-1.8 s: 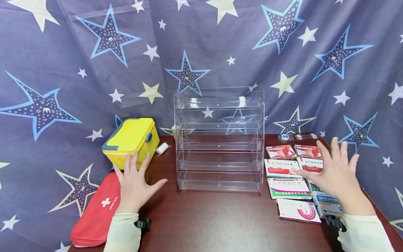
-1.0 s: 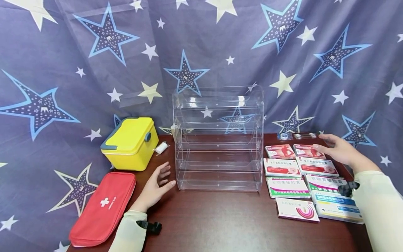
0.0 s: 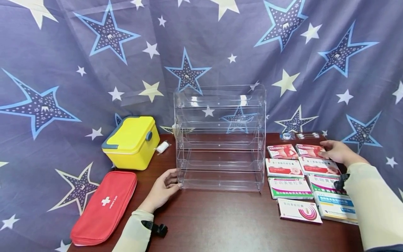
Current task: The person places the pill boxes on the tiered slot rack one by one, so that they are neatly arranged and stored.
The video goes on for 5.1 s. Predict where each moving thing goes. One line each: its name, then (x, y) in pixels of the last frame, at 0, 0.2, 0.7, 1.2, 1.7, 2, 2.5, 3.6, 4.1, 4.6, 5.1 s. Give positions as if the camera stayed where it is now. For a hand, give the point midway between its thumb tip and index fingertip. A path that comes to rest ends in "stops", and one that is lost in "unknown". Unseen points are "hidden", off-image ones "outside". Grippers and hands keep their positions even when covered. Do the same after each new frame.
small red pill box: (311, 151) (311, 151) (312, 151) (314, 150) (318, 137) (314, 93) (230, 80) (196, 95) stops
right hand: (316, 148) (316, 149) (316, 150) (318, 149) (325, 131) (324, 92) (241, 77) (203, 88) (202, 90) (219, 84) (280, 114)

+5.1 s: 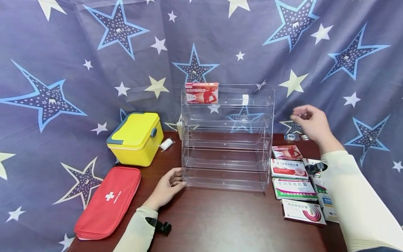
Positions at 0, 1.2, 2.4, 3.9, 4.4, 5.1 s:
small red pill box: (287, 152) (287, 153) (290, 150) (258, 73) (252, 89) (250, 92)
right hand: (287, 114) (289, 151) (293, 148) (270, 70) (262, 81) (261, 84)

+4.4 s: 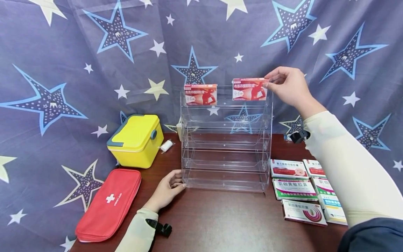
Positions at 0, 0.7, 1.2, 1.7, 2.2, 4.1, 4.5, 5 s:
white and red pill box: (315, 168) (315, 168) (315, 168) (315, 168) (315, 168) (331, 169) (328, 163) (332, 144)
right hand: (260, 82) (259, 85) (259, 85) (281, 89) (321, 143) (335, 165) (340, 161) (345, 146)

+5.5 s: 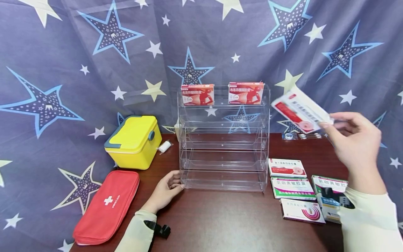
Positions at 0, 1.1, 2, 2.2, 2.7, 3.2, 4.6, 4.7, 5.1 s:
white and red pill box: (302, 110) (206, 112) (199, 116) stops
right hand: (322, 118) (218, 108) (210, 111) (211, 111) (212, 111) (267, 111) (291, 163) stops

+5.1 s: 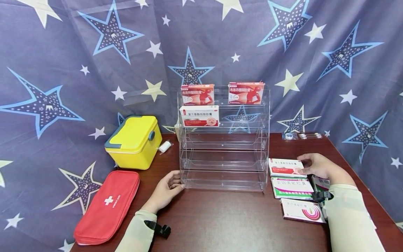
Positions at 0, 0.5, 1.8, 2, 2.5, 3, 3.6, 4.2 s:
white and red pill box: (287, 167) (288, 167) (292, 155) (298, 137) (295, 85) (248, 99) (242, 113) (242, 115)
right hand: (293, 166) (293, 166) (303, 153) (312, 140) (313, 95) (264, 96) (255, 107) (256, 109)

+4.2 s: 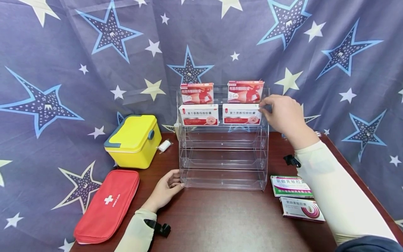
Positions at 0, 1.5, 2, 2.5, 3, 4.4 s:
white, green and magenta pill box: (327, 184) (327, 184) (327, 184) (327, 184) (336, 186) (335, 181)
right hand: (256, 107) (270, 113) (318, 155) (339, 179) (341, 183) (348, 178)

